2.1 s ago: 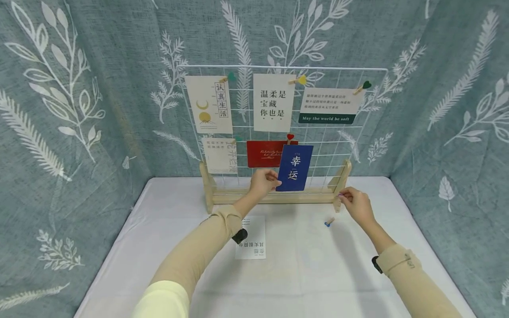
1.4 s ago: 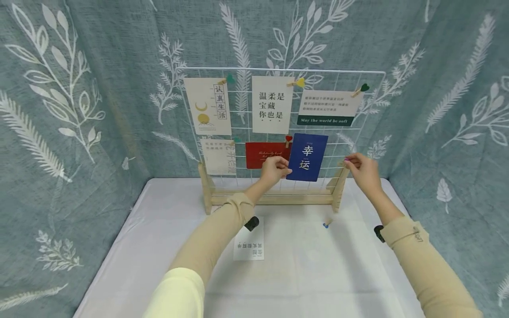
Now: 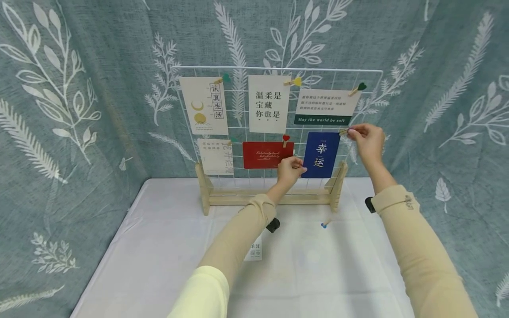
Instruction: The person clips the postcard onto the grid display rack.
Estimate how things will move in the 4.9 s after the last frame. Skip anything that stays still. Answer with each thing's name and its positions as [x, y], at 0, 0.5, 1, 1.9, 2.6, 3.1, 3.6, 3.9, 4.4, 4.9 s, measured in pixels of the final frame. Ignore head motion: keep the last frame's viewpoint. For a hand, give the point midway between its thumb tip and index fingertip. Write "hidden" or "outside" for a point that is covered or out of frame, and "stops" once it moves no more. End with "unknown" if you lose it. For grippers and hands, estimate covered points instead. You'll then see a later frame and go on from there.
left hand: [294, 166] [296, 166] [295, 163] [293, 157] [293, 157] [292, 157] [292, 159] [289, 162] [282, 168] [271, 175]
right hand: [337, 129] [333, 129] [335, 129] [335, 129] [333, 128] [337, 130] [337, 135] [336, 142] [334, 151] [329, 158]

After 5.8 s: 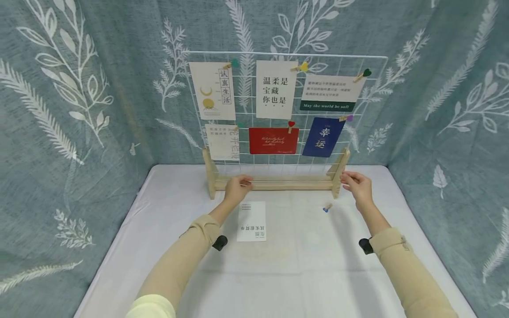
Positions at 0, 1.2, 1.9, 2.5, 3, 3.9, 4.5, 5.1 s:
white postcard with green and black text: [252, 222] [252, 222] [253, 223] [252, 224] [253, 224] [244, 223] [230, 230] [236, 217]
left hand: [244, 182] [243, 221] [246, 228] [246, 225] [246, 223] [237, 220] [227, 219] [223, 205]
right hand: [330, 174] [324, 198] [320, 216] [319, 221] [321, 220] [316, 215] stops

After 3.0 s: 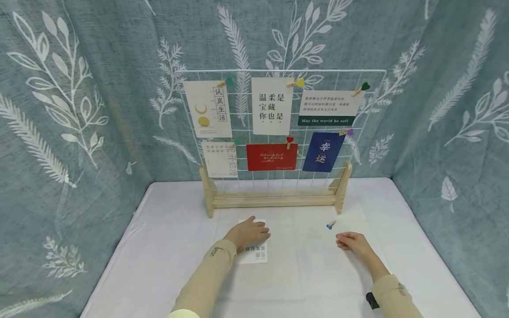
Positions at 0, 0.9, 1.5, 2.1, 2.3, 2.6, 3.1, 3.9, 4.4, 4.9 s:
white postcard with green and black text: [253, 241] [243, 241] [229, 248] [236, 233] [231, 226] [228, 224] [235, 220] [254, 221] [264, 216] [268, 208]
left hand: [246, 240] [237, 237] [226, 236] [223, 221] [217, 214] [210, 214] [217, 214] [237, 215] [246, 212] unknown
right hand: [324, 235] [320, 228] [319, 229] [321, 226] [322, 223] [321, 221] [316, 221] [314, 226] [317, 227] [319, 221]

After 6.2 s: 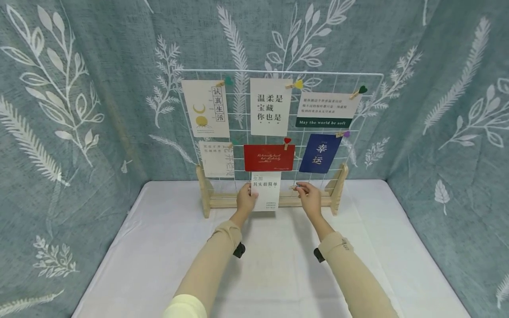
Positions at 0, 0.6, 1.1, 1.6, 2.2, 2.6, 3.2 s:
wooden clip with blue heart: [296, 188] [288, 181] [285, 177] stops
right hand: [286, 185] [278, 177] [278, 175] stops

